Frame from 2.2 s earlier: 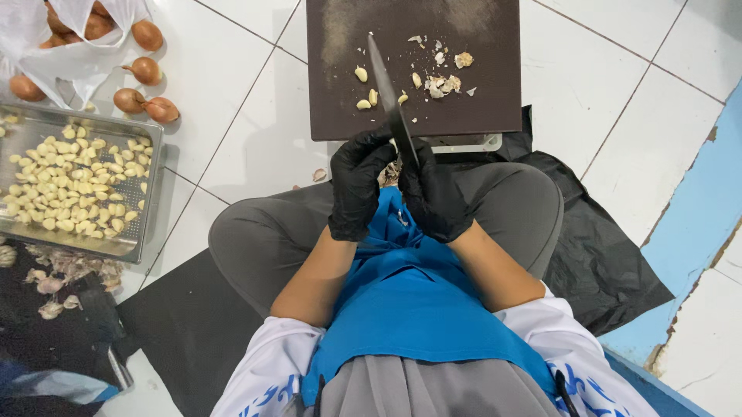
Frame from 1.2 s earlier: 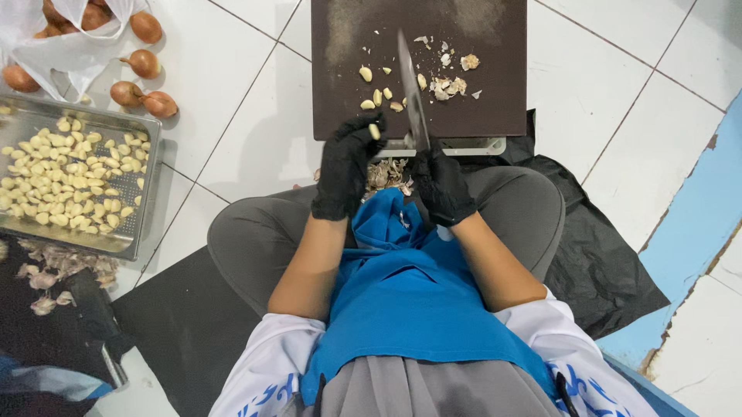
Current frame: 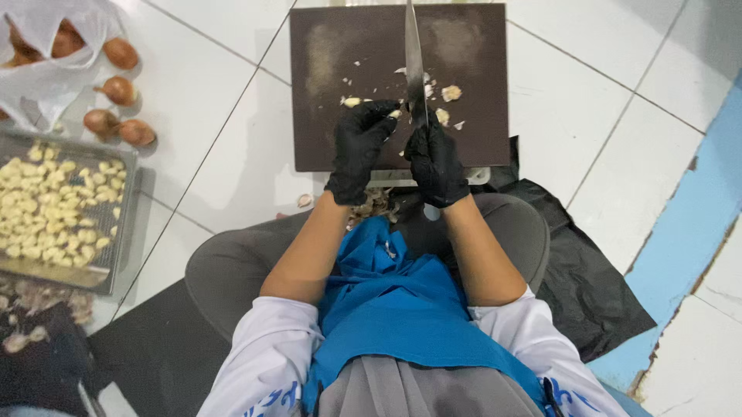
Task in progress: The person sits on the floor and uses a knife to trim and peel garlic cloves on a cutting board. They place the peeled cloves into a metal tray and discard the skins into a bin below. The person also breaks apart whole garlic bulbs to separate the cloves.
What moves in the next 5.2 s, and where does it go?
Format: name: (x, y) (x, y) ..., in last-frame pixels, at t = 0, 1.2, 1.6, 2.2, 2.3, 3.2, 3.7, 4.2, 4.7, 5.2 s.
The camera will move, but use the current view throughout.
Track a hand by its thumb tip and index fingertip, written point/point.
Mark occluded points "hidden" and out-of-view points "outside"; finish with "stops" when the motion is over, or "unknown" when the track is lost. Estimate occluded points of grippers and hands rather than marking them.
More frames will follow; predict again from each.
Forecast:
white-handled kitchen knife: (417, 98) (425, 119) (400, 136) (418, 145) (420, 140) (391, 140) (397, 130) stops
garlic clove: (395, 114) (375, 159) (383, 162) (392, 167) (394, 165) (375, 154) stops
left hand: (392, 122)/(395, 108) (377, 156)/(380, 142) (383, 167)/(383, 153) (394, 165)/(397, 147) (392, 165)/(396, 149) (375, 154)/(377, 135) (383, 157)/(380, 139) (385, 158)/(381, 140) (384, 154)/(387, 135) (380, 157)/(383, 139)
right hand: (416, 132)/(412, 112) (414, 157)/(414, 152) (397, 178)/(401, 146) (416, 160)/(401, 163) (416, 153)/(405, 158) (391, 178)/(390, 150) (401, 166)/(391, 152) (396, 170)/(392, 145) (400, 171)/(405, 142) (392, 170)/(392, 144)

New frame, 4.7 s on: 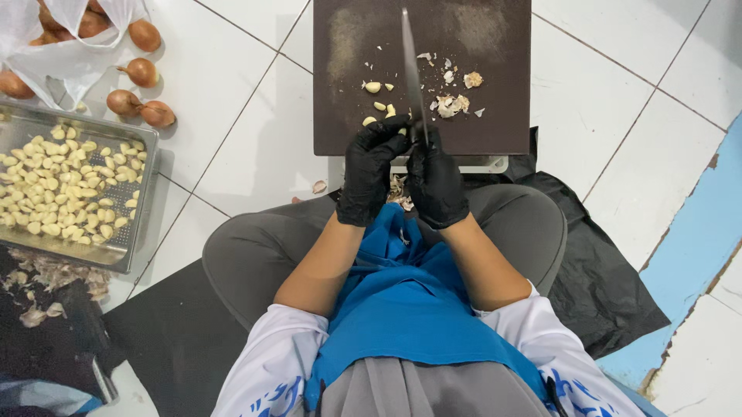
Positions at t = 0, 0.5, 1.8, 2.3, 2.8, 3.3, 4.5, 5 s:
white-handled kitchen knife: (417, 114) (413, 115) (408, 122) (410, 126) (405, 124) (499, 77) (507, 102) (507, 102)
garlic clove: (403, 132) (401, 134) hidden (398, 137) (398, 145) (349, 89) hidden hidden
left hand: (401, 137)/(405, 118) (397, 140)/(401, 122) (398, 144)/(397, 127) (392, 137)/(396, 122) (393, 145)/(400, 130) (345, 92)/(346, 76) (389, 108)/(390, 82) (398, 113)/(389, 98)
right hand: (416, 155)/(423, 125) (410, 154)/(410, 127) (410, 160)/(411, 130) (414, 163)/(411, 139) (409, 159)/(407, 134) (486, 112)/(498, 95) (409, 122)/(408, 111) (422, 107)/(420, 99)

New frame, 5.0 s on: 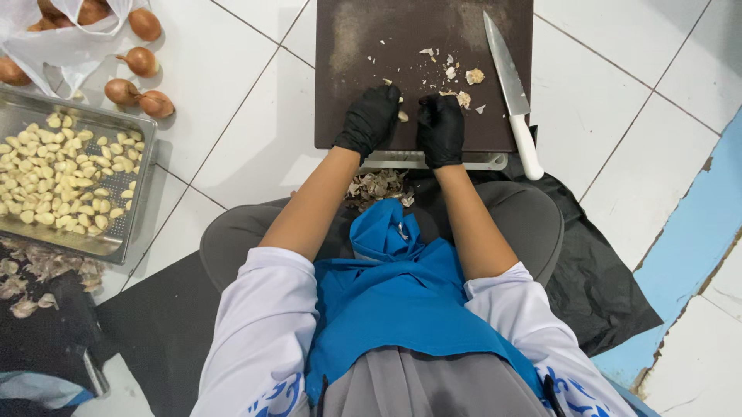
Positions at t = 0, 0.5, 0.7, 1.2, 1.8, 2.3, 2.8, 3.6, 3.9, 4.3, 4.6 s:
handful of peeled garlic cloves: (392, 101) (393, 120) (369, 134) (44, 156) hidden hidden hidden hidden hidden hidden hidden
small pile of garlic trimmings: (460, 88) (460, 88) (460, 88) (460, 88) (433, 90) (425, 100) (427, 97) hidden hidden hidden hidden
heap of papery garlic skins: (378, 189) (378, 189) (378, 189) (378, 189) (378, 189) (378, 189) (378, 189) (389, 196) stops
left hand: (401, 114)/(393, 98) (383, 111)/(406, 105) (367, 117)/(382, 109) (17, 156)/(22, 137) (368, 106)/(329, 73) (392, 105)/(385, 83) (339, 135)/(296, 129) (364, 183)/(359, 181) (372, 182)/(366, 181) (371, 178)/(366, 177) (368, 177)/(366, 175)
right hand: (426, 108)/(424, 101) (391, 129)/(389, 112) (378, 139)/(374, 128) (461, 116)/(458, 105) (447, 85)/(470, 48) (412, 113)/(433, 69) (435, 129)/(462, 101) (417, 179)/(427, 166) (414, 165)/(419, 143) (413, 160)/(420, 155) (419, 160)/(422, 149)

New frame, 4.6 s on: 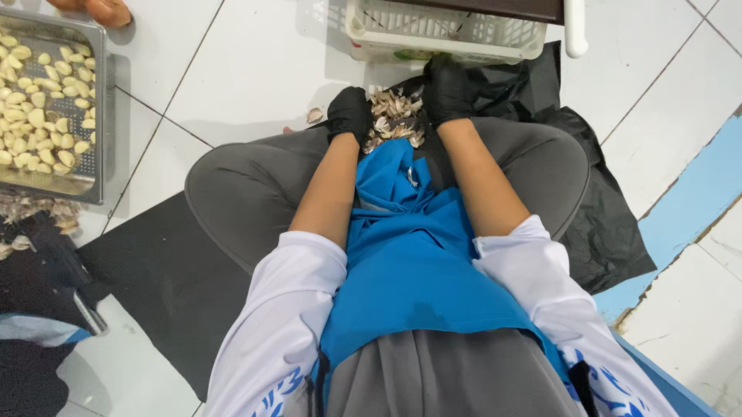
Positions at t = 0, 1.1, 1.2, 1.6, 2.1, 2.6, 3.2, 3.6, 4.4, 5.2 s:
heap of papery garlic skins: (393, 117) (376, 115) (377, 112) (375, 106) (376, 101) (386, 93) (371, 93) (371, 93) (364, 112) (368, 99)
left hand: (365, 101)/(362, 100) (415, 185)/(395, 162) (413, 199)/(400, 172) (410, 196)/(399, 178) (404, 145)/(394, 131) (363, 113)/(356, 100) (412, 158)/(402, 123) (407, 161)/(398, 131) (421, 201)/(432, 188) (353, 101)/(320, 83)
right hand: (427, 79)/(431, 66) (399, 107)/(399, 87) (403, 103)/(407, 88) (399, 111)/(404, 100) (410, 97)/(414, 83) (427, 136)/(421, 121) (410, 203)/(406, 177) (424, 214)/(429, 204) (384, 143)/(381, 124) (398, 103)/(406, 85)

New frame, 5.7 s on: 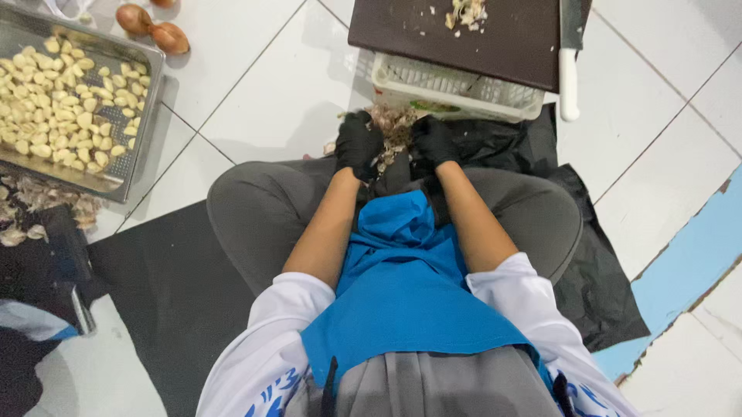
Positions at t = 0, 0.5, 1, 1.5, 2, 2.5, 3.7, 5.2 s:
white-handled kitchen knife: (570, 35) (556, 31) (522, 15) (592, 39) (576, 50) (571, 42) (573, 61) (573, 61)
brown cutting board: (470, 21) outside outside outside (467, 14) (459, 25) (464, 27) (457, 10)
heap of papery garlic skins: (393, 127) (385, 140) stops
left hand: (377, 123)/(367, 116) (364, 46)/(358, 38) (398, 34)/(342, 5) (372, 31)/(361, 9) (408, 46)/outside (330, 14)/(296, 22) (355, 88)/(337, 80) (61, 54)/(68, 53)
right hand: (415, 136)/(418, 128) (531, 81)/(569, 47) (510, 55)/(535, 33) (550, 75)/(557, 79) (543, 92)/(573, 81) (540, 87)/(566, 77) (510, 97)/(538, 69) (465, 97)/(482, 71)

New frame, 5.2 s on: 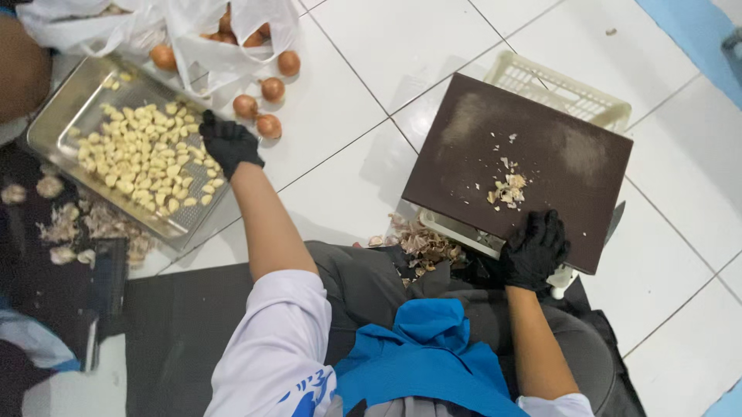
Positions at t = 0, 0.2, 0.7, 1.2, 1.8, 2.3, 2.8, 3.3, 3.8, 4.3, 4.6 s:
brown cutting board: (519, 171) (519, 171) (519, 171) (519, 171) (519, 171) (519, 171) (519, 171) (542, 159) (524, 164) stops
handful of whole garlic bulbs: hidden hidden hidden hidden (49, 90) (109, 148) (346, 162) (568, 184) (566, 170) (555, 183) (553, 185)
left hand: (202, 116)/(207, 118) (193, 117)/(194, 107) (184, 124)/(198, 105) (179, 127)/(196, 111) (142, 159)/(168, 131) (82, 162)/(87, 135) (336, 161)/(344, 152) (464, 171)/(442, 142) (433, 171)/(422, 143) (173, 154)/(196, 129) (132, 139)/(161, 111)
right hand: (517, 229)/(536, 210) (519, 230)/(538, 210) (522, 230)/(540, 212) (521, 231)/(540, 212) (525, 230)/(543, 212) (530, 229)/(545, 214) (471, 225)/(487, 201) (556, 169)/(568, 166) (550, 171)/(576, 160) (540, 188)/(567, 172) (543, 191)/(564, 173)

